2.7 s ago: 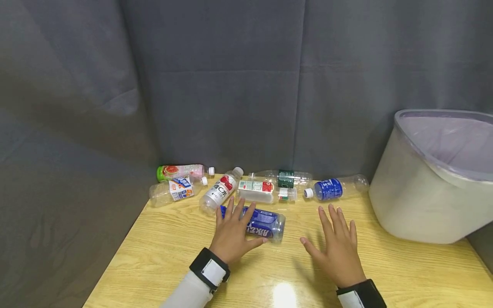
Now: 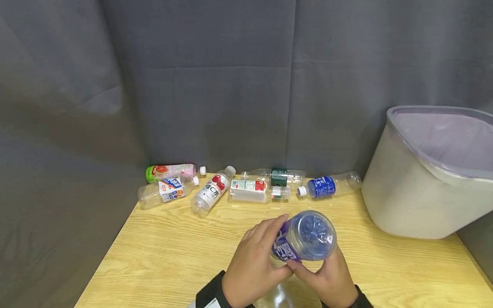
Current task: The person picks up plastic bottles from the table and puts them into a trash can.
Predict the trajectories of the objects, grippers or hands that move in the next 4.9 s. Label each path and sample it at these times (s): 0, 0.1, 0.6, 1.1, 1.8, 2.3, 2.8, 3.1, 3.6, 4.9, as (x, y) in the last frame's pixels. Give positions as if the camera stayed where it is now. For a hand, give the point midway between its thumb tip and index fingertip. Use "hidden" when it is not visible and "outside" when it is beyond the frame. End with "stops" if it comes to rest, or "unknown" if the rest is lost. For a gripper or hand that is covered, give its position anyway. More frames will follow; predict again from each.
large blue bottle with blue cap: (302, 238) (303, 236) (350, 210) (432, 185) outside outside (434, 154) (434, 154) hidden hidden
bottle with white label and red fruit picture: (213, 191) (213, 191) (213, 191) (213, 191) (213, 188) (207, 187) (218, 174) (234, 176) (269, 198) (323, 200)
left hand: (291, 235) (290, 234) (257, 210) (222, 193) (210, 194) (203, 193) (211, 185) (226, 188) (256, 208) (258, 203)
right hand: (295, 235) (296, 233) (341, 210) (410, 184) outside (491, 138) unknown

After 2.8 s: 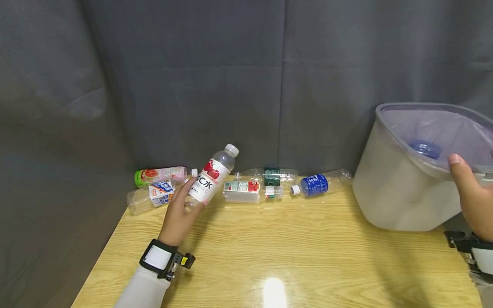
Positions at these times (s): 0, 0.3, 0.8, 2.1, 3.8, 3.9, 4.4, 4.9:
bottle with white label and red fruit picture: (210, 178) (228, 180) (265, 202) (319, 202) hidden hidden hidden hidden
square clear bottle with white, red and green label: (250, 191) (250, 191) (250, 191) (250, 191) (250, 194) (249, 195) (254, 200) (272, 202)
left hand: (204, 188) (219, 190) (251, 210) (252, 205) (236, 192) (236, 193) (241, 199) (254, 207)

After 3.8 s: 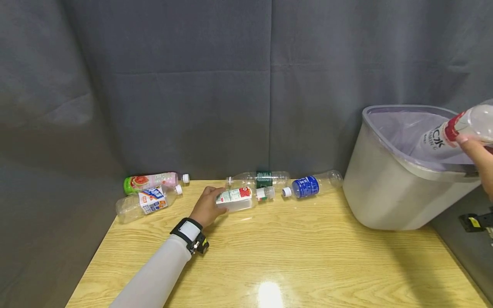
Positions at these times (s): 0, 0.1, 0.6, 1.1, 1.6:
square clear bottle with white, red and green label: (242, 198) (242, 199) (246, 204) (263, 205) (282, 216)
left hand: (228, 196) (228, 197) (233, 203) (246, 211) (261, 221)

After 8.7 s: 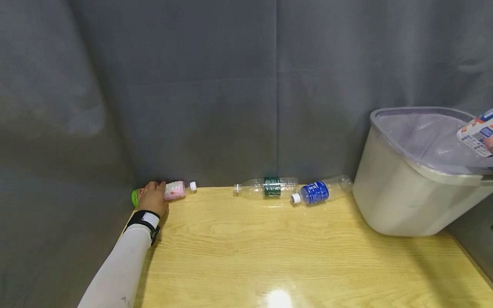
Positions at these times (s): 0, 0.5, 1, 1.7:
pink and green labeled bottle: (164, 192) (168, 194) (192, 191) (251, 222)
left hand: (171, 190) (174, 193) (197, 191) (250, 223)

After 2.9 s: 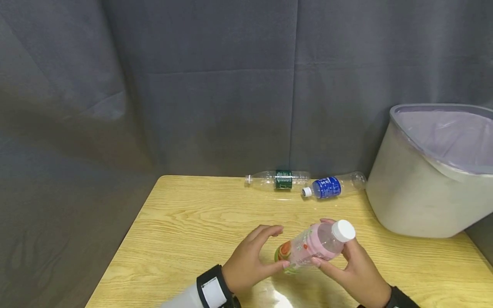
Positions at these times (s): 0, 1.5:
left hand: (285, 238) (258, 178)

